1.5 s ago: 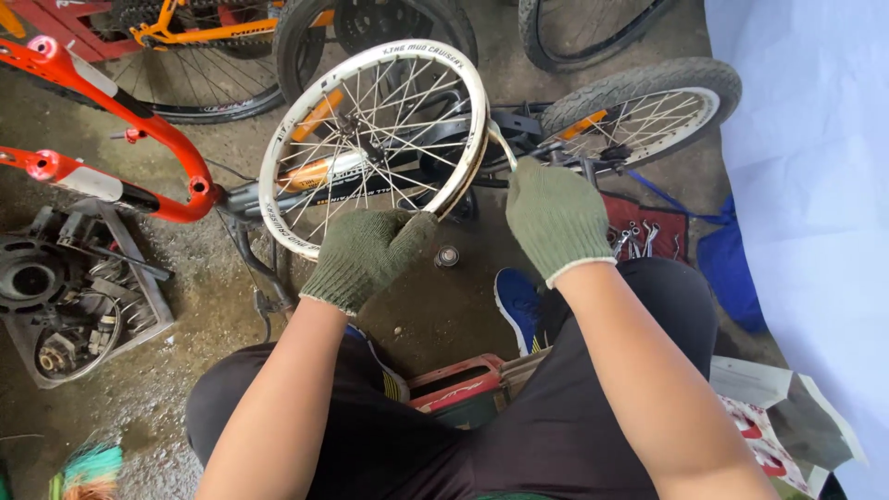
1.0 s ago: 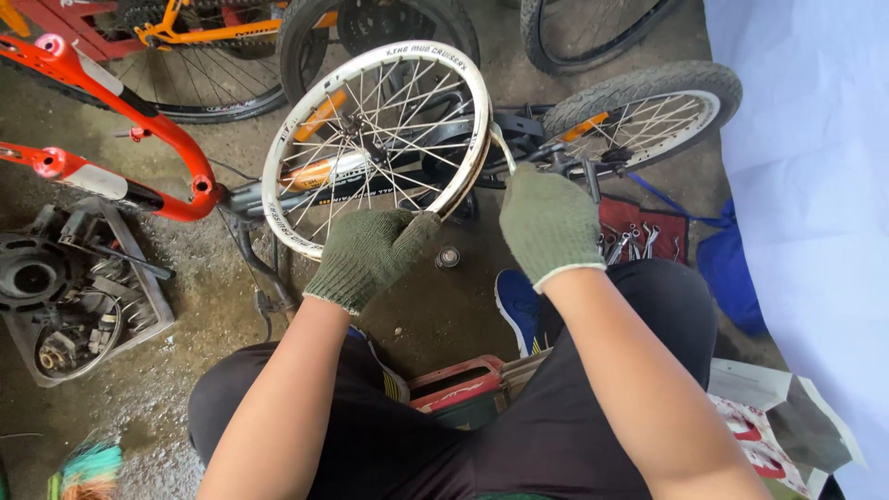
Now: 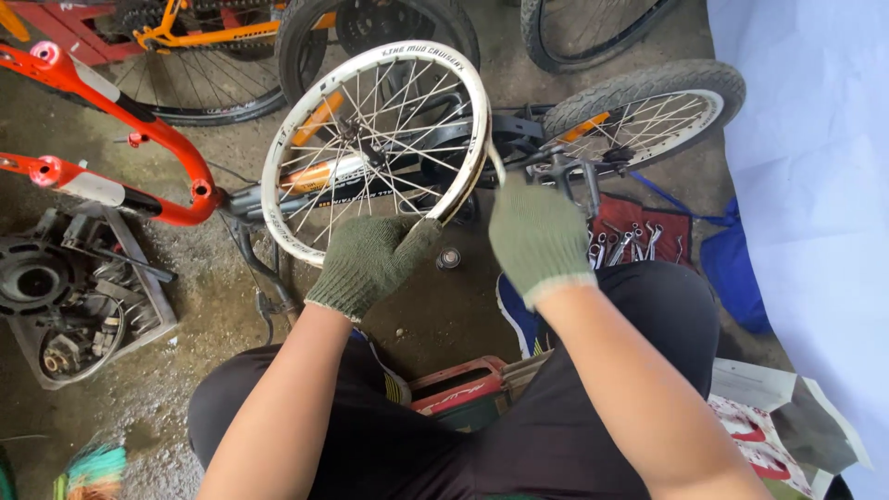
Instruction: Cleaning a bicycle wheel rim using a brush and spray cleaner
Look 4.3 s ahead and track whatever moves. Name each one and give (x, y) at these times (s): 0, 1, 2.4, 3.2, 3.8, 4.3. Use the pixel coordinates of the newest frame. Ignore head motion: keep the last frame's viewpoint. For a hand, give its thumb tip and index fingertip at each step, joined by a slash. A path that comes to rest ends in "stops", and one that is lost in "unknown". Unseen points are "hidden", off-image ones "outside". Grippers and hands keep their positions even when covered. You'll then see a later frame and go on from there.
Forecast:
white and teal toothbrush: (503, 178) (489, 213) (493, 201) (482, 173) (482, 171) (499, 182)
left hand: (433, 227)/(425, 236) (429, 229)/(420, 233) (439, 228)/(429, 232) (440, 229)/(425, 217) (474, 175)/(465, 155) (483, 166)/(472, 154)
right hand: (483, 196)/(500, 185) (485, 226)/(502, 220) (482, 213)/(499, 212) (436, 176)/(448, 186) (462, 181)/(457, 200) (496, 207)/(499, 183)

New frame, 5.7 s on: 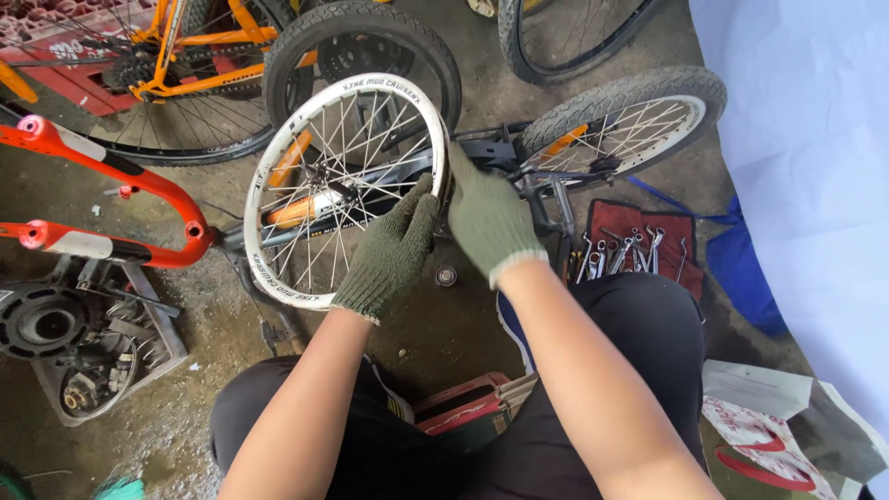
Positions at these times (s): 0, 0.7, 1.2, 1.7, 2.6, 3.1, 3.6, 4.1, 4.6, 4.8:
white spoked bicycle wheel rim: (346, 189) (343, 199) (343, 190) (341, 190) (335, 190) stops
left hand: (433, 196)/(429, 182) (434, 204)/(432, 194) (429, 205)/(429, 188) (419, 222)/(425, 195) (417, 232)/(417, 199) (409, 232)/(414, 204) stops
right hand: (459, 194)/(444, 138) (441, 208)/(449, 177) (456, 260)/(445, 209) (455, 203)/(457, 161) (445, 282)/(440, 224) (450, 213)/(443, 156) (442, 192)/(448, 153) (476, 245)/(460, 181) stops

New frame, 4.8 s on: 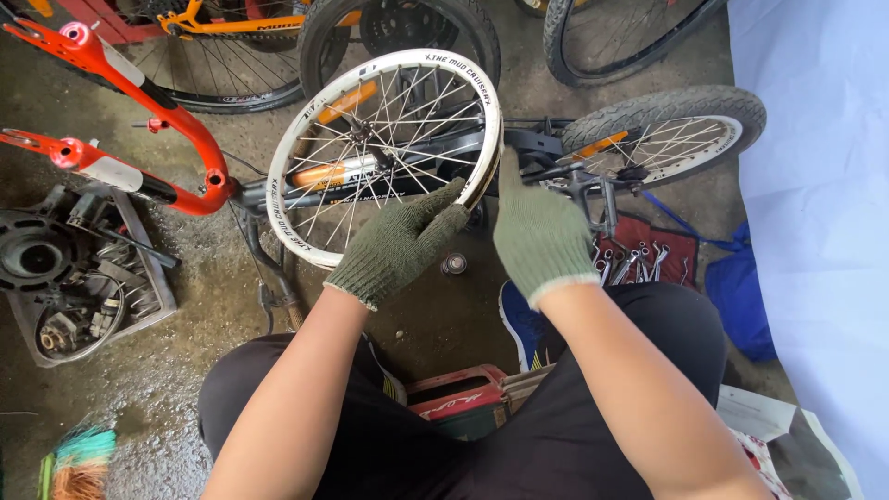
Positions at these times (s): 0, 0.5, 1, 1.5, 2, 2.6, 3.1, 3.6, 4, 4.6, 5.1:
white spoked bicycle wheel rim: (383, 158) (383, 157) (383, 158) (386, 158) (386, 157) (386, 157) (382, 159) (382, 156) (386, 155) (408, 153) (396, 158)
white and teal toothbrush: hidden (495, 177) (496, 178) (497, 179) (497, 180) hidden hidden hidden hidden (516, 185) (509, 199)
left hand: (462, 209)/(467, 182) (458, 210)/(463, 188) (455, 212)/(459, 186) (458, 214)/(458, 188) (462, 220)/(465, 193) (449, 212)/(456, 191) (447, 211)/(459, 188) (449, 210)/(451, 192) (445, 217)/(445, 195) (466, 228)/(464, 184) (486, 219)/(469, 180)
right hand: (521, 230)/(510, 167) (514, 253)/(507, 184) (510, 228)/(508, 171) (495, 180)/(511, 140) (511, 246)/(500, 185) (515, 233)/(509, 172) (510, 191)/(494, 143) (509, 154)/(500, 119) (517, 202)/(507, 140) (520, 197)/(513, 181) (512, 225)/(519, 190)

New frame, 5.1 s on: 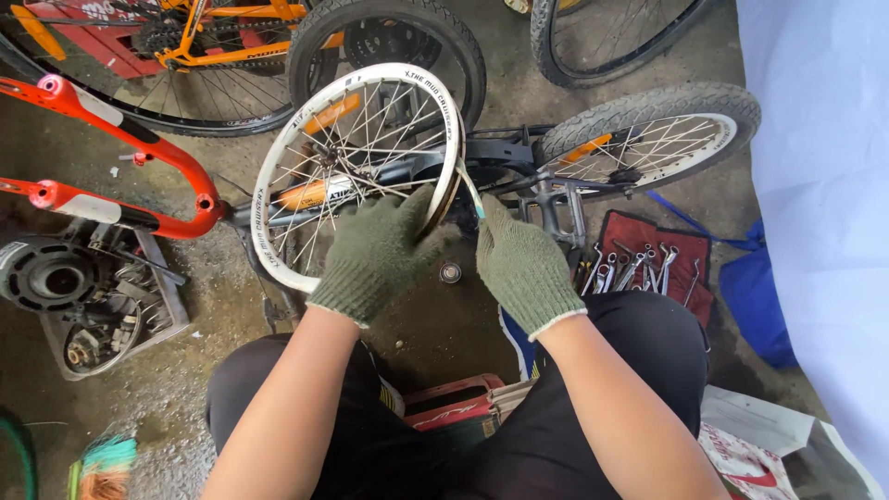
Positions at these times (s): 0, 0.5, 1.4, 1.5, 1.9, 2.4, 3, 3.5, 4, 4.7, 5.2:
white spoked bicycle wheel rim: (356, 176) (345, 193) (362, 225) (371, 236) (382, 235) (348, 241) (306, 266) (292, 256) (332, 285) (330, 286) (343, 281)
white and teal toothbrush: (479, 208) (457, 191) (414, 220) (416, 228) (461, 236) (444, 251) (426, 293) (448, 258) (412, 265) (413, 268) (476, 252)
left hand: (448, 232)/(432, 193) (456, 253)/(444, 185) (411, 224)/(386, 196) (403, 226)/(384, 198) (413, 235)/(398, 207) (370, 263)/(349, 203) (284, 236)/(284, 224) (257, 224)/(277, 212) (248, 258)/(276, 238) (292, 233)/(319, 254) (310, 231)/(335, 267)
right hand: (482, 235)/(490, 199) (456, 208)/(456, 172) (423, 236)/(404, 211) (426, 239)/(430, 226) (471, 250)/(472, 233) (461, 261)/(466, 250) (434, 300)/(433, 299) (460, 266)/(455, 275) (409, 282)/(421, 276) (411, 282)/(419, 281) (480, 262)/(488, 258)

